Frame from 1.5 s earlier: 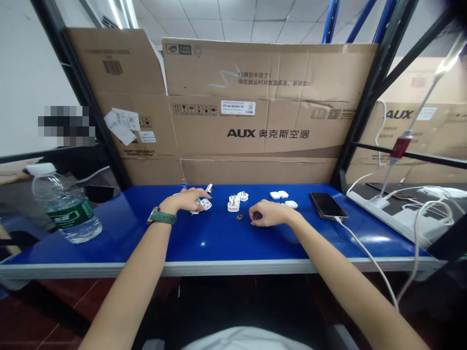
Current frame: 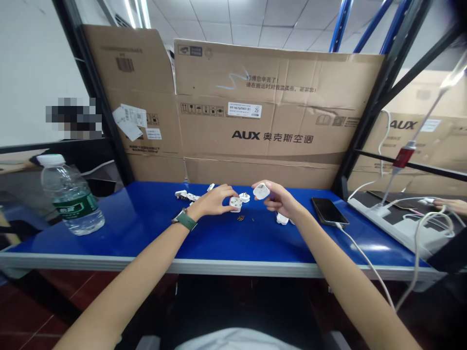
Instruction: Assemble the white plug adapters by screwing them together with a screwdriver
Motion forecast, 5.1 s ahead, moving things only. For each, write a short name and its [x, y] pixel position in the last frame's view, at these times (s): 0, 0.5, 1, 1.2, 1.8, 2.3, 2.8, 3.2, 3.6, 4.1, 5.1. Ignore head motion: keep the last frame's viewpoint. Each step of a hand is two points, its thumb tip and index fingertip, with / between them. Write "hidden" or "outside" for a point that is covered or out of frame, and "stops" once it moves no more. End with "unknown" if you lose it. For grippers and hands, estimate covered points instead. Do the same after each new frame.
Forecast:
white plug base with pins: [235, 203] [237, 202] [239, 202] [239, 202] [236, 200] [240, 199] [244, 199] [251, 194] [245, 222] [242, 228] [241, 226]
white plug cover: [261, 192] [248, 198] [246, 199] [246, 198] [244, 196] [243, 196] [245, 197] [253, 197] [246, 226] [242, 232] [243, 231]
left hand: [238, 209]/[240, 200] [242, 208]/[242, 200] [249, 211]/[244, 202] [249, 211]/[245, 201] [250, 207]/[245, 192] [247, 202]/[243, 195] [245, 200]/[236, 203] [236, 191]/[238, 190] [243, 228]/[244, 218] [241, 239]/[238, 228] [239, 241]/[244, 222]
right hand: [265, 184]/[253, 188] [248, 196]/[250, 198] [243, 203]/[250, 197] [244, 202]/[251, 198] [248, 195]/[246, 195] [246, 203]/[242, 199] [249, 201]/[241, 198] [255, 196]/[251, 197] [245, 220]/[249, 216] [251, 213]/[251, 215] [245, 207]/[247, 212]

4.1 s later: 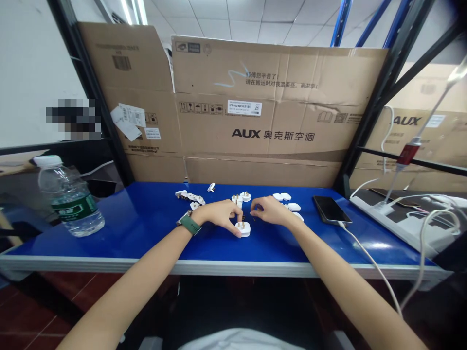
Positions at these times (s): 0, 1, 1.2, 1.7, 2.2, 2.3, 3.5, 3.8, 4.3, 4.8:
left hand: [242, 239]/[239, 228] [240, 242]/[245, 222] [240, 239]/[241, 222] [244, 239]/[243, 224] [243, 240]/[247, 223] [243, 240]/[246, 223] [246, 241]/[251, 225] stops
right hand: [252, 213]/[252, 215] [246, 207]/[248, 212] [244, 219]/[243, 218] [248, 225]/[243, 226] [246, 219]/[243, 218] [250, 202]/[247, 206] [255, 190]/[259, 199] [254, 193]/[251, 200] [246, 205]/[241, 195] [247, 202]/[248, 198]

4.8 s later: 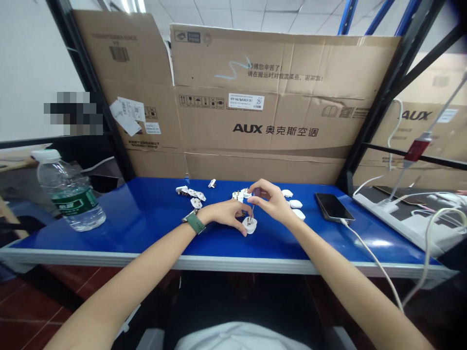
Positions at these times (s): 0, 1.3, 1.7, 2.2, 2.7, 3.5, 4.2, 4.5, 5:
small screwdriver with red and blue handle: [252, 205] [253, 204] [273, 184] [276, 199] hidden hidden hidden hidden hidden
white plug base with pins: [250, 224] [251, 224] [230, 181] [228, 195] stops
white plug cover: [250, 228] [251, 228] [232, 185] [227, 198] stops
white plug base with pins: [212, 183] [212, 183] [214, 183] [215, 184] [217, 185] [216, 184] [242, 190] [244, 186] [244, 193]
white plug cover: hidden hidden hidden hidden [279, 193] [260, 198] [256, 182] [252, 185] [250, 189]
left hand: [248, 236]/[252, 223] [251, 235]/[253, 221] [233, 186]/[230, 179] [217, 188]/[224, 179] [215, 189]/[218, 187] [214, 187]/[217, 180] [244, 199]/[244, 186] [245, 193]/[246, 179] [249, 199]/[251, 188]
right hand: [248, 198]/[249, 194] [247, 199]/[242, 191] [286, 167]/[287, 162] [269, 175]/[266, 174] [285, 192]/[283, 189] [263, 202]/[261, 196] [261, 187]/[255, 175] [252, 185]/[253, 185] [246, 192]/[253, 196]

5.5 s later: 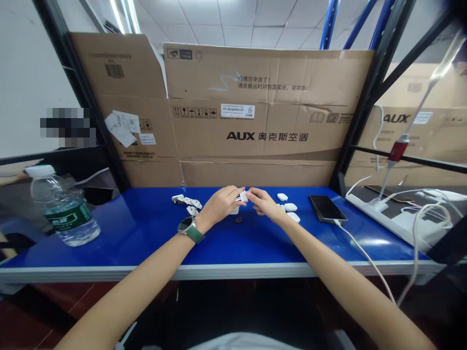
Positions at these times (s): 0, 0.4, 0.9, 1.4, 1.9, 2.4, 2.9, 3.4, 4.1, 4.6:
white plug base with pins: [240, 198] [241, 198] [241, 220] [244, 220] [242, 227] [243, 233] [242, 233] stops
white plug cover: [244, 195] [243, 195] [241, 225] [245, 224] [244, 231] stops
left hand: [246, 205]/[247, 190] [246, 201]/[241, 196] [234, 192]/[231, 206] [241, 214]/[237, 217] [241, 231]/[243, 225] [237, 242]/[241, 227] [238, 246]/[243, 231] [238, 246]/[246, 229] [238, 241]/[240, 225] [238, 241]/[236, 225]
right hand: [245, 192]/[252, 200] [241, 205]/[247, 201] [244, 222]/[238, 214] [247, 215]/[242, 218] [246, 216]/[240, 217] [245, 219]/[241, 221] [246, 218]/[244, 218] [248, 211]/[247, 211] [242, 224]/[237, 223] [242, 228]/[239, 228]

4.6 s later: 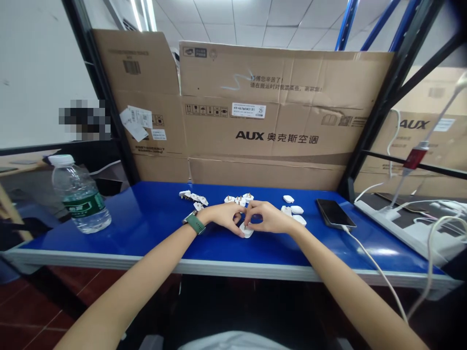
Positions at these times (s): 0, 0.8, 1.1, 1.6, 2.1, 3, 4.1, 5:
right hand: [247, 227]/[245, 226] [246, 229]/[244, 226] [245, 219]/[249, 224] [244, 221]/[246, 225] [245, 220]/[248, 228] [250, 231]/[247, 231] [246, 227]/[249, 230] [258, 189]/[259, 202]

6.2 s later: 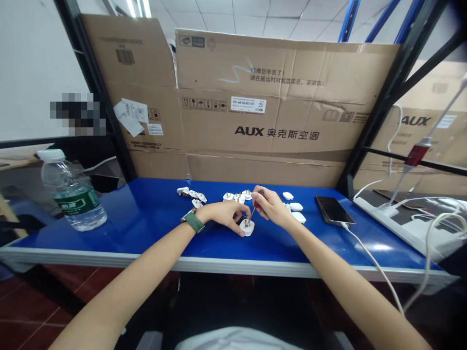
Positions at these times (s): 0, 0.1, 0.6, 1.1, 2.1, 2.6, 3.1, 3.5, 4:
small screwdriver with red and blue handle: [252, 211] [252, 211] [254, 206] [251, 206] [250, 204] [251, 206] [249, 206] [251, 204] [253, 199]
right hand: [252, 192]/[256, 203] [251, 192]/[256, 203] [248, 195]/[256, 203] [248, 197]/[248, 193] [247, 206]/[240, 187] [247, 203]/[247, 197] [253, 198]/[243, 192] [247, 202]/[248, 194] [262, 186]/[261, 180]

